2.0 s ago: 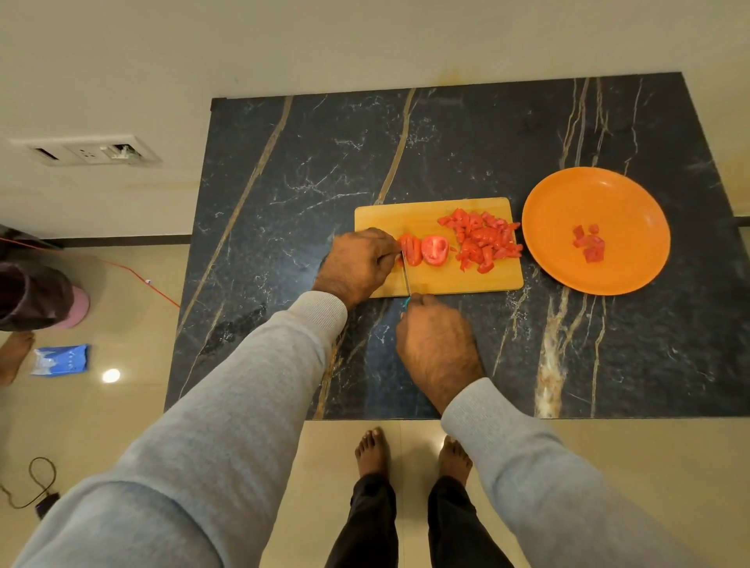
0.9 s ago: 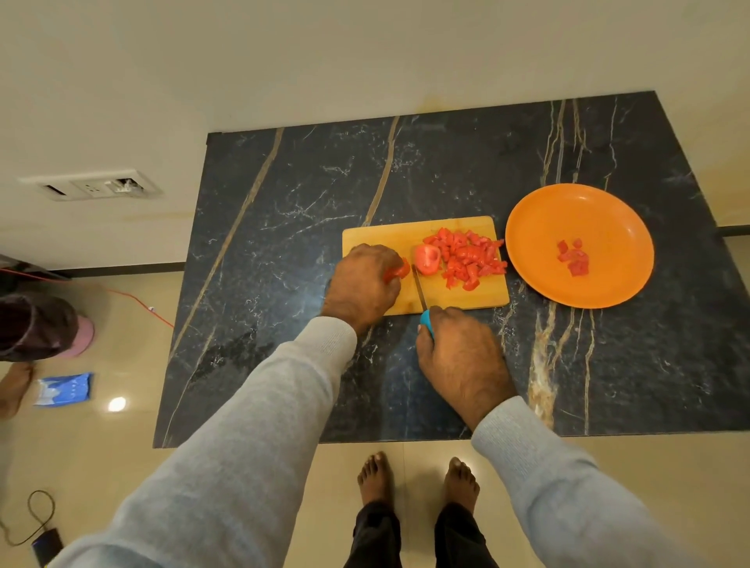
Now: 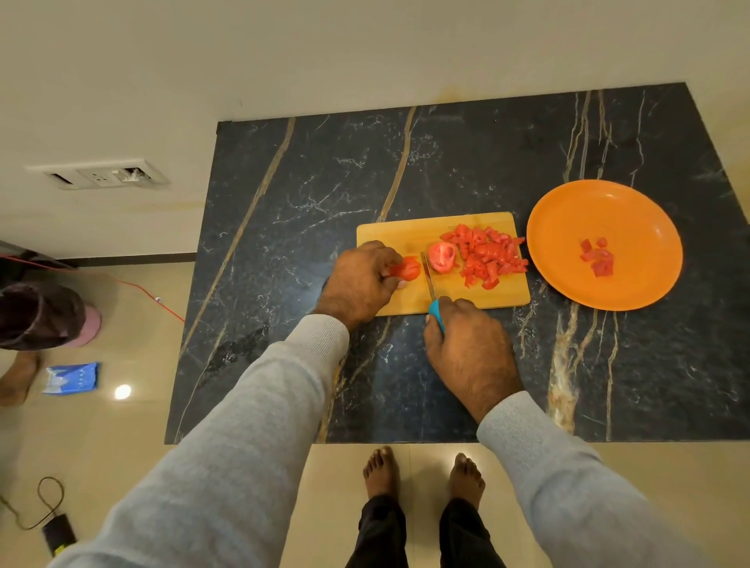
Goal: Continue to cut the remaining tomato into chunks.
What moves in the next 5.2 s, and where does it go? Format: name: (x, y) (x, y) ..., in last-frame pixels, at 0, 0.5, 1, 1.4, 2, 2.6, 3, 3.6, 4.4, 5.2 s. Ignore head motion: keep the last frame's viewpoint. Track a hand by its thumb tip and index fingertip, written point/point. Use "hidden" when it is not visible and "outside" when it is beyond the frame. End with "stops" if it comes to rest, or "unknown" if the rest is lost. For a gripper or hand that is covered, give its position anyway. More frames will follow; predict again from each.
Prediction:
knife with blue handle: (434, 301) (425, 289) (422, 298) (429, 317) (418, 307) (414, 288) (413, 297) (409, 300) (424, 338) (425, 289)
left hand: (405, 279)/(400, 260) (408, 273)/(402, 257) (407, 271)/(409, 265) (407, 278)/(404, 264) (403, 275)/(402, 274) (400, 275)/(400, 271) (399, 275)/(399, 273) (394, 277)/(396, 273) (390, 270)/(394, 269) (402, 268)/(397, 248)
right hand: (430, 312)/(441, 301) (423, 301)/(435, 292) (419, 317)/(427, 305) (425, 330)/(436, 313) (415, 331)/(422, 317) (415, 304)/(423, 294) (415, 316)/(421, 303) (411, 321)/(419, 307) (423, 348)/(431, 326) (425, 304)/(434, 292)

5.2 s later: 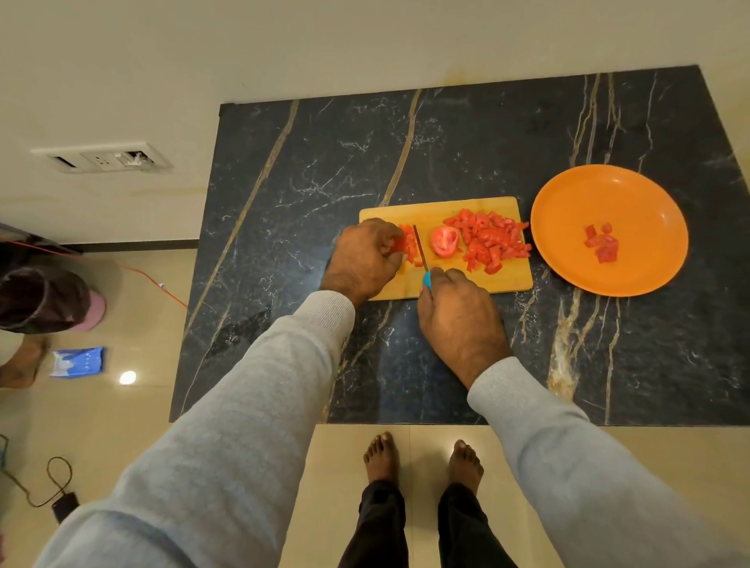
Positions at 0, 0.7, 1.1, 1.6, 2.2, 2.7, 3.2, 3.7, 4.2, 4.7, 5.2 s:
knife with blue handle: (428, 273) (479, 273) (477, 281) (458, 285) (449, 271) (453, 315) (445, 284) (446, 313) (438, 276) (446, 314) (432, 273)
sliced tomato wedge: (405, 245) hidden hidden hidden hidden hidden hidden (406, 230) stops
round tomato end piece: (444, 240) (449, 238) (439, 253) stops
left hand: (405, 252)/(400, 232) (456, 260)/(458, 212) (448, 265)/(438, 238) (432, 262)/(437, 246) (441, 264)/(436, 259) (440, 263)/(441, 250) (429, 254)/(435, 251) (424, 257)/(430, 256) (424, 257)/(432, 253) (421, 257)/(424, 258) (422, 261)/(425, 260)
right hand: (427, 287)/(437, 275) (477, 285)/(487, 274) (475, 293)/(484, 283) (457, 295)/(463, 290) (450, 284)/(457, 280) (451, 325)/(459, 311) (444, 295)/(454, 290) (445, 323)/(452, 312) (437, 289)/(445, 285) (443, 322)/(450, 311) (433, 290)/(440, 282)

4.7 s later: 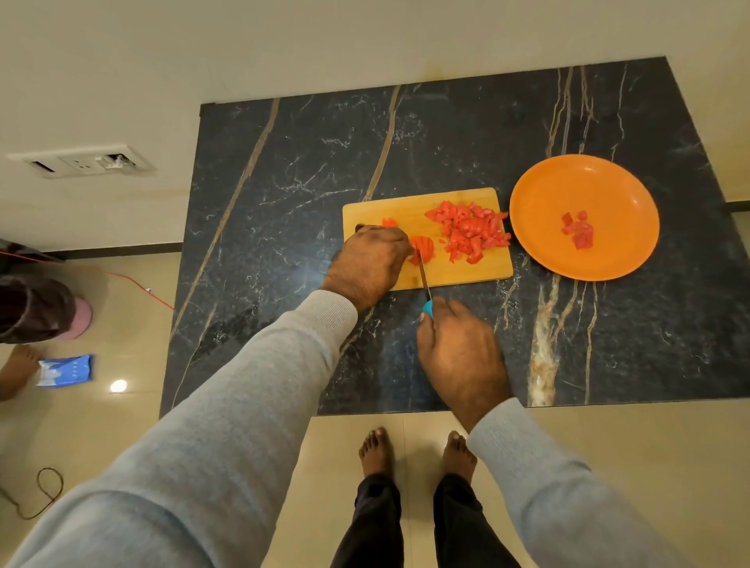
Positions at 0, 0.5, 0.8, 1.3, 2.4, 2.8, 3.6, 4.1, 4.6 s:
knife with blue handle: (429, 302) (415, 263) (420, 301) (446, 298) (445, 273) (435, 259) (430, 256) (436, 284) (426, 257)
left hand: (404, 248)/(407, 249) (404, 252)/(408, 251) (402, 248)/(404, 247) (405, 244)/(430, 228) (424, 247)/(422, 238) (425, 243)/(421, 244) (417, 249)/(417, 249) (409, 254)/(409, 244) (414, 248)/(413, 250)
right hand: (427, 310)/(433, 300) (416, 280)/(423, 272) (417, 311)/(425, 300) (445, 305)/(452, 299) (445, 282)/(453, 272) (439, 272)/(443, 267) (434, 267)/(438, 264) (434, 294)/(444, 280) (431, 271)/(434, 262)

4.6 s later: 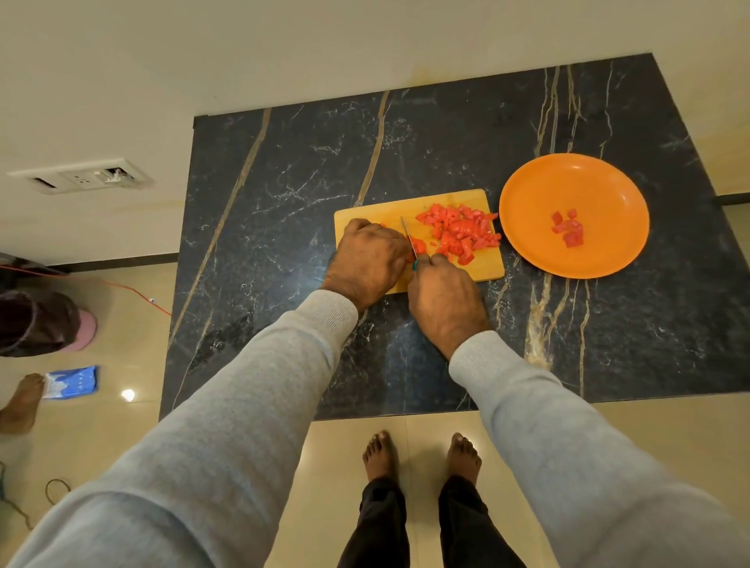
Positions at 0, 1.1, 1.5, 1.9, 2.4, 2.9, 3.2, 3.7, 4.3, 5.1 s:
knife with blue handle: (416, 261) (411, 264) (424, 304) (411, 281) (409, 274) (405, 291) (369, 290) (415, 274) (430, 297) (397, 268)
sliced tomato wedge: (377, 234) (377, 234) (377, 234) (377, 234) (377, 234) (377, 234) (377, 234) (397, 232) hidden hidden
left hand: (404, 252)/(404, 254) (398, 250)/(401, 253) (394, 250)/(397, 246) (389, 254)/(392, 255) (393, 249)/(394, 252) (366, 235)/(368, 231) (338, 239)/(340, 237) (366, 232)/(367, 230) (369, 235)/(371, 233) (361, 234)/(362, 231)
right hand: (421, 274)/(425, 265) (413, 278)/(419, 270) (424, 312)/(431, 302) (411, 290)/(418, 284) (411, 286)/(414, 283) (403, 302)/(413, 284) (365, 301)/(376, 292) (415, 282)/(422, 278) (431, 305)/(440, 295) (398, 278)/(407, 278)

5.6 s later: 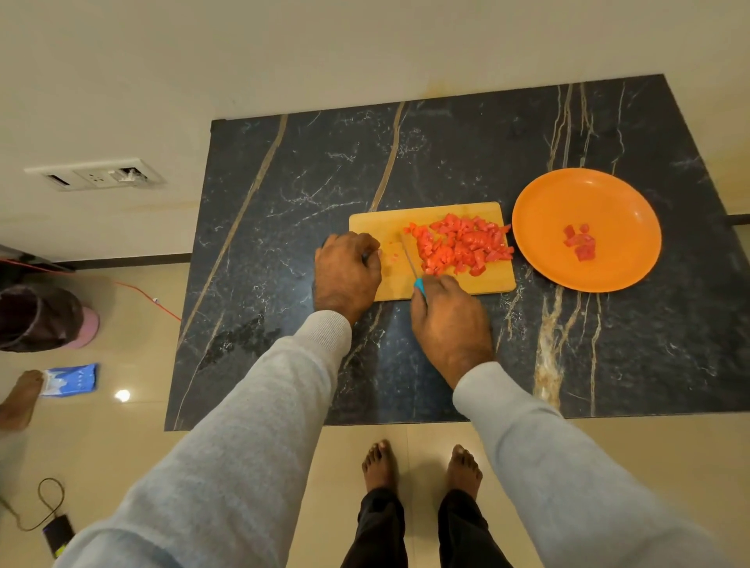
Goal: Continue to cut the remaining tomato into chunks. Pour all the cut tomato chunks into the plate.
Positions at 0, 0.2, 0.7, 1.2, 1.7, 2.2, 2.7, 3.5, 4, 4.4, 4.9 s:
knife with blue handle: (418, 281) (428, 288) (471, 350) (467, 340) stops
wooden cutting board: (431, 252) (431, 252) (431, 252) (431, 252) (431, 252) (430, 252) (430, 255) (493, 223) (503, 226) (492, 232) (496, 233)
pile of diced tomato: (462, 244) (461, 246) (461, 246) (461, 246) (461, 246) (461, 246) (460, 246) (539, 217) (544, 215) (534, 220) (537, 221)
left hand: (374, 249)/(375, 248) (377, 257)/(375, 254) (373, 253)/(372, 251) (387, 255)/(382, 251) (383, 250)/(376, 246) (356, 245)/(348, 256) (367, 241)/(341, 254) (414, 203)/(414, 210) (433, 203)/(426, 209) stops
right hand: (421, 288)/(430, 285) (427, 296)/(434, 287) (485, 333)/(479, 327) (494, 311)/(491, 313) (500, 279)/(505, 278) (504, 274)/(512, 277) (491, 278)/(509, 286) (577, 255)/(587, 257) (590, 246)/(595, 242) (553, 239)/(573, 242) (588, 217)/(593, 229)

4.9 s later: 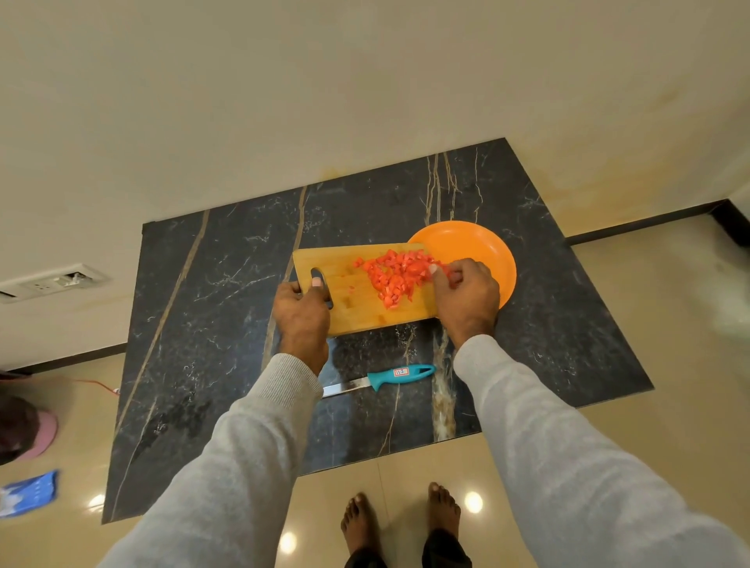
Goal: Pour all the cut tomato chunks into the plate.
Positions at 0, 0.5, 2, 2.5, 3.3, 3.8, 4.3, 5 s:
wooden cutting board: (371, 288) (381, 284) (388, 290) (389, 287) (385, 286) (385, 290) (376, 285) (366, 292)
pile of diced tomato: (400, 274) (412, 267) (443, 262) (461, 270) (453, 263) (448, 259) stops
left hand: (314, 277)/(310, 281) (326, 271)/(322, 276) (331, 275)/(326, 279) (328, 274)/(329, 276) (323, 273)/(325, 276) (320, 278)/(323, 281) (313, 278)/(316, 280) (300, 290)/(304, 289)
right hand: (437, 265)/(448, 272) (405, 284)/(429, 282) (444, 269)/(470, 278) (364, 250)/(395, 254) (429, 240)/(458, 251) (441, 241)/(470, 248) (437, 271)/(462, 283) (452, 265)/(471, 277)

